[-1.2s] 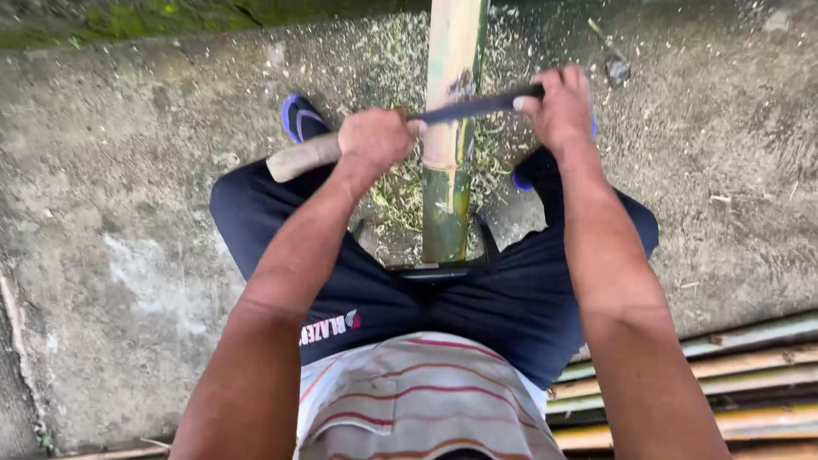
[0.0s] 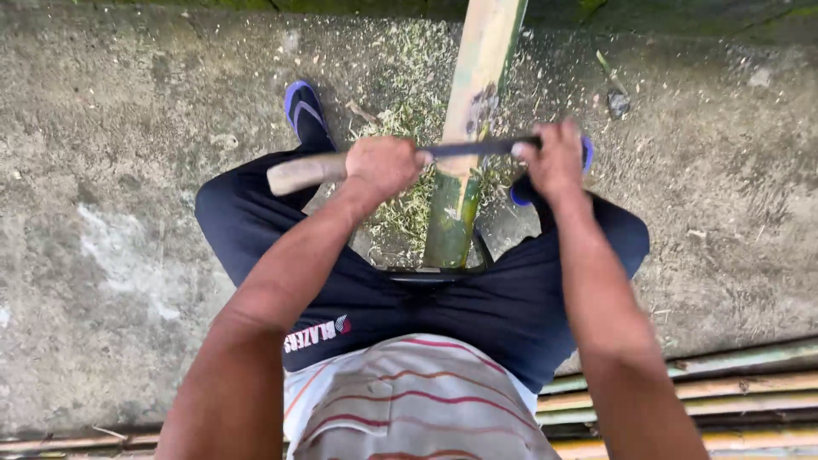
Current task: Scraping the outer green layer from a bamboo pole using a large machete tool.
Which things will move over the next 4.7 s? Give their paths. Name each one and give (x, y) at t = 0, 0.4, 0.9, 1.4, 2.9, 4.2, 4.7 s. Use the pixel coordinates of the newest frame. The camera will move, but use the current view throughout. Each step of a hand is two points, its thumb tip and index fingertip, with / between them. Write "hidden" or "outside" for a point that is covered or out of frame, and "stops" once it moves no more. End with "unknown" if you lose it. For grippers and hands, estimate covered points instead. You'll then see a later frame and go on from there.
machete with wooden handle: (422, 155) (424, 128) (431, 117) (436, 117) (425, 136) (444, 150) (447, 144)
left hand: (431, 159)/(407, 164) (437, 142)/(416, 141) (440, 139)/(414, 141) (447, 124)/(418, 131) (439, 153)/(412, 159) (448, 154)/(426, 164) (440, 155)/(419, 164)
right hand: (514, 153)/(527, 138) (517, 139)/(536, 121) (531, 118)/(549, 102) (531, 116)/(550, 101) (518, 135)/(526, 120) (633, 178)/(655, 171) (627, 181)/(650, 177)

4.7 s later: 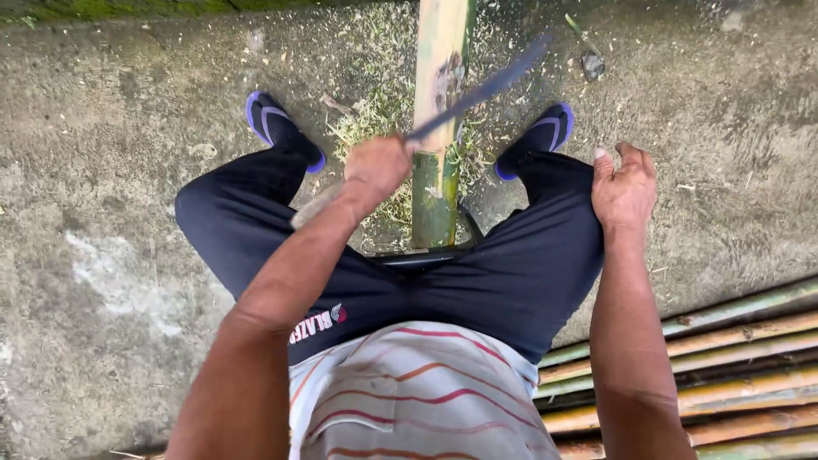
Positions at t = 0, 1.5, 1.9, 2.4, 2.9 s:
machete with wooden handle: (419, 133) (422, 116) (420, 121) (421, 149) (423, 133)
left hand: (413, 144)/(394, 154) (407, 130)/(388, 137) (412, 133)/(391, 143) (413, 154)/(395, 168) (420, 142)/(395, 158)

